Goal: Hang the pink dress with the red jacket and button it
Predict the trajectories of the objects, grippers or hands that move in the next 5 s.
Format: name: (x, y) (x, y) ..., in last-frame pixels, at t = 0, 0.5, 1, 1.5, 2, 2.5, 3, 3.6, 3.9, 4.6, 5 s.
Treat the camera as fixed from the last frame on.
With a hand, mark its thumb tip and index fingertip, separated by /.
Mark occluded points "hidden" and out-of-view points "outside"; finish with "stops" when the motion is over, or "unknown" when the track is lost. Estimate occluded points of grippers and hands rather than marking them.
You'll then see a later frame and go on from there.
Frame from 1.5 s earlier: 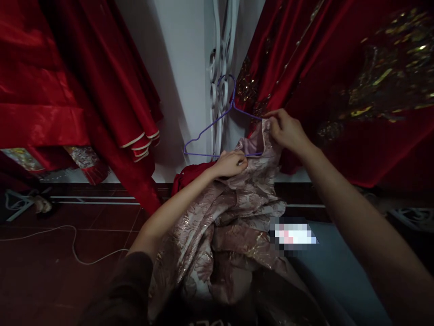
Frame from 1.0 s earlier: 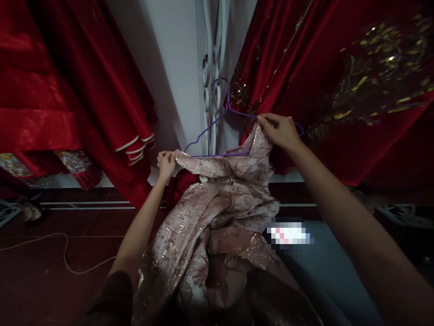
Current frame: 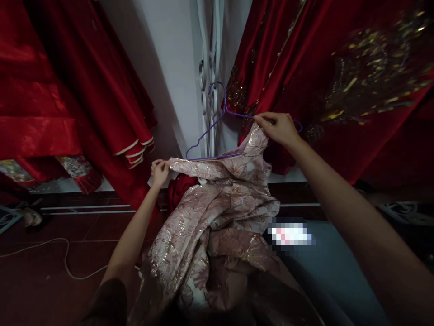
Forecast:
red jacket with ornate clasps: (180, 187) (180, 187) (181, 187) (172, 174) (190, 166) (185, 166) (183, 162) (195, 150) (199, 147) (208, 147) (214, 174)
purple wire hanger: (225, 126) (221, 127) (221, 128) (220, 128) (220, 128) (218, 129) (218, 128) (219, 126) (219, 126) (218, 113) (218, 113)
left hand: (168, 164)/(169, 164) (180, 144)/(180, 144) (183, 179)/(182, 179) (178, 143)/(177, 146) (207, 118)/(205, 122) (195, 128)/(197, 135) unknown
right hand: (256, 118)/(253, 121) (248, 125)/(243, 129) (245, 124)/(240, 129) (245, 127)/(241, 132) (241, 128)/(239, 135) (217, 151)/(209, 156) (214, 144)/(210, 145) (228, 131)/(229, 126) (243, 129)/(243, 123) (254, 151)/(262, 145) (206, 158)/(206, 151)

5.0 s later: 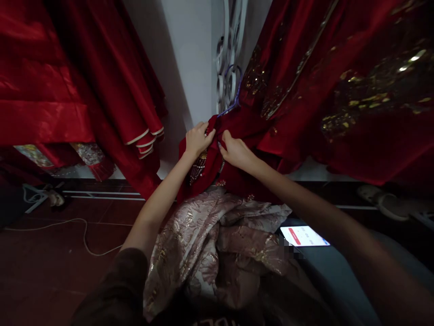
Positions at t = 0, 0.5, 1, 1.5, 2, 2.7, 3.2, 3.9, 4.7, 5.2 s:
red jacket with ornate clasps: (229, 168) (229, 143) (229, 146) (230, 144) (229, 143) (229, 142) (229, 142) (228, 142) (229, 147) (231, 148)
left hand: (213, 129)/(211, 130) (229, 160)/(228, 153) (222, 158)/(221, 154) (229, 163)/(230, 157) (228, 163)/(227, 157) (228, 161)/(230, 156) (230, 160)/(232, 156) (228, 159)/(228, 156) (212, 182)/(212, 179) (214, 185)/(209, 182)
right hand: (218, 151)/(218, 143) (231, 163)/(232, 159) (235, 163)/(228, 155) (234, 161)/(232, 157) (234, 160)/(231, 155) (232, 158)/(232, 152) (230, 158)/(229, 150) (230, 157)/(228, 150) (259, 164)/(256, 167) (267, 175)/(269, 163)

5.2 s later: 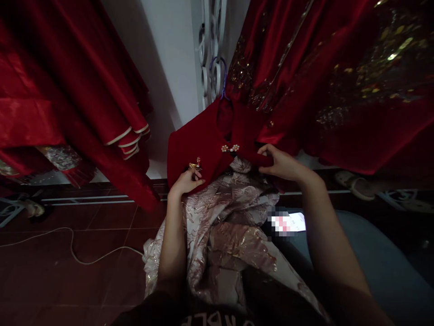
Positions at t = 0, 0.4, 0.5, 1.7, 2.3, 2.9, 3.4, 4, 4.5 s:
left hand: (205, 182)/(201, 179) (193, 185)/(191, 187) (193, 181)/(191, 183) (196, 163)/(191, 159) (201, 165)/(199, 159) (198, 166)/(199, 161) (196, 188)/(202, 179) (196, 180)/(197, 174) (210, 177)/(202, 168)
right hand: (257, 169)/(258, 156) (262, 163)/(264, 157) (261, 163)/(264, 159) (226, 169)/(230, 159) (205, 161)/(209, 154) (206, 163)/(204, 160) (230, 175)/(225, 172) (228, 180)/(229, 177) (214, 173)/(218, 169)

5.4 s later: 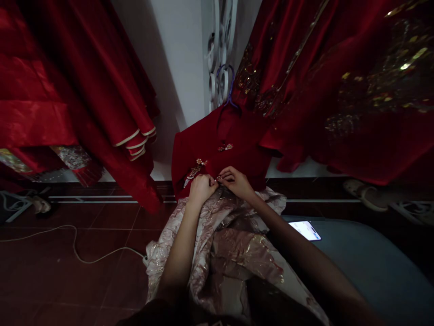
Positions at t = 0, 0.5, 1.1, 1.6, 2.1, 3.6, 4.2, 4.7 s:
right hand: (220, 180)/(221, 176) (220, 181)/(221, 176) (218, 183)/(217, 177) (232, 174)/(229, 171) (257, 180)/(250, 177) (220, 183)/(220, 177) stops

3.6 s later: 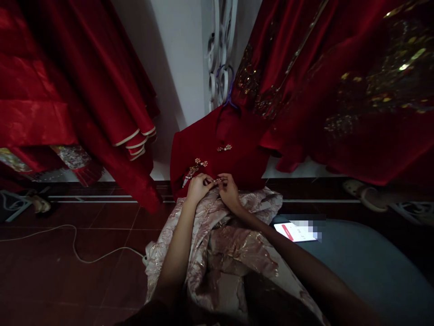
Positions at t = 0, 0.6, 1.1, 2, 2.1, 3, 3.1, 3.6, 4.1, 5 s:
left hand: (215, 183)/(213, 182) (217, 184)/(213, 184) (218, 182)/(212, 181) (202, 164)/(202, 161) (203, 165)/(203, 162) (216, 150)/(216, 144) (220, 152)/(221, 143) (230, 152)/(233, 142) (233, 150)/(232, 142) (226, 149)/(226, 148)
right hand: (220, 182)/(219, 177) (219, 184)/(220, 180) (221, 185)/(220, 180) (224, 187)/(222, 182) (224, 187)/(222, 182) (224, 188)/(222, 185) stops

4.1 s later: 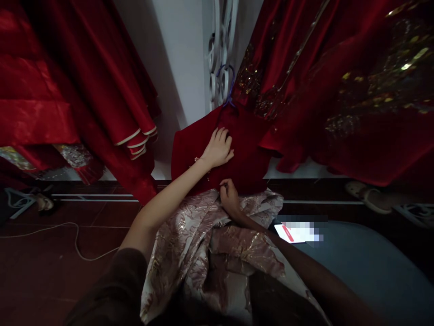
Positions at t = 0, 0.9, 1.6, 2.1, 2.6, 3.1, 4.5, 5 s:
red jacket with ornate clasps: (220, 150) (221, 154) (220, 152) (227, 129) (226, 138) (233, 150) (180, 184) (180, 184)
left hand: (233, 150)/(232, 142) (226, 149)/(227, 148) (206, 139)/(205, 122) (179, 139)/(181, 132) (178, 137)/(180, 140) (194, 171)/(193, 175) (182, 159)/(178, 164) (232, 161)/(231, 161)
right hand: (224, 188)/(221, 186) (223, 188)/(221, 186) (216, 129)/(226, 128) (263, 121)/(261, 128) (267, 115)/(277, 131) (266, 122)/(276, 123) (290, 142)/(291, 142) (288, 145)/(290, 146)

